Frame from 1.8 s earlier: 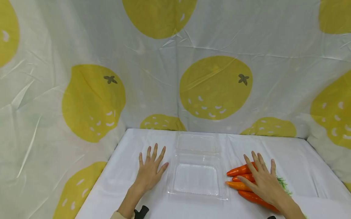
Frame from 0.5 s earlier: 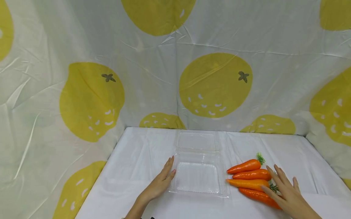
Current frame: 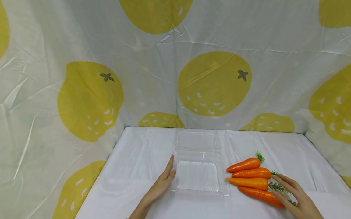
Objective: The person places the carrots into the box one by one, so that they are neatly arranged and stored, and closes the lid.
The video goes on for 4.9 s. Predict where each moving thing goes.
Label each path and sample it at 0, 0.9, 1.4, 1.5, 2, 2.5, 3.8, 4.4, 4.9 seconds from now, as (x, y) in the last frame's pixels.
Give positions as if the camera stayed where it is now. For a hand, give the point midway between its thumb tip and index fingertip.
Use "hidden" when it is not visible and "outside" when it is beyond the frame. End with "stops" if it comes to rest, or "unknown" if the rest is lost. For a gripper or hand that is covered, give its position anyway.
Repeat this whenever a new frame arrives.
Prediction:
dark orange carrot: (263, 195) (263, 195) (262, 197) (262, 197) (260, 200) (264, 196) (223, 165) (210, 163) (203, 164)
right hand: (268, 184) (273, 196) (266, 199) (265, 198) (265, 203) (267, 198) (228, 167) (214, 164) (205, 165)

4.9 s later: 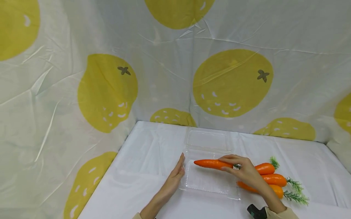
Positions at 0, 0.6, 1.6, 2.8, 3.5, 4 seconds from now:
dark orange carrot: (216, 164) (214, 166) (210, 164) stops
right hand: (217, 166) (213, 166) (210, 166) (207, 166) (215, 157) (232, 159)

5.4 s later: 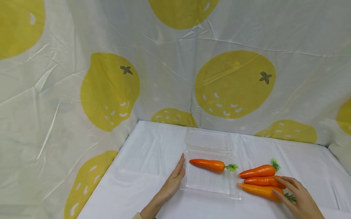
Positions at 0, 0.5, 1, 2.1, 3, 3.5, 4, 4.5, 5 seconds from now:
light orange carrot: (264, 191) (264, 191) (264, 195) (269, 192) (266, 182) (259, 175) (243, 173) (230, 172) (222, 171)
right hand: (270, 185) (271, 191) (265, 195) (270, 196) (268, 183) (261, 178) (247, 176) (234, 174) (225, 174)

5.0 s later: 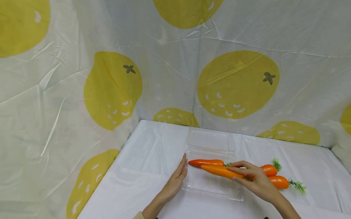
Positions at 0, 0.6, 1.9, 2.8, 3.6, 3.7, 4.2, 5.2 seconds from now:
light orange carrot: (225, 172) (216, 173) (207, 174) stops
right hand: (227, 174) (218, 175) (208, 175) (208, 176) (223, 171) (227, 171) (244, 176) (266, 180)

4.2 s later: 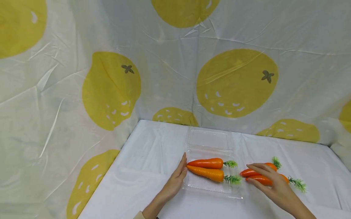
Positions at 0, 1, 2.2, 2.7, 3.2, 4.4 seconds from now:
right hand: (244, 174) (266, 179) (269, 184) (270, 186) (268, 186) (271, 185)

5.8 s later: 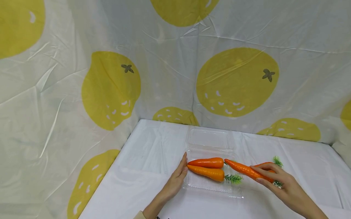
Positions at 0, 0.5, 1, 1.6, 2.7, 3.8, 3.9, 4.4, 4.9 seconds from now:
dark orange carrot: (251, 172) (239, 175) (228, 175) (220, 176) (213, 180) (206, 183) stops
right hand: (252, 176) (239, 177) (228, 178) (221, 179) (211, 182) (204, 185) stops

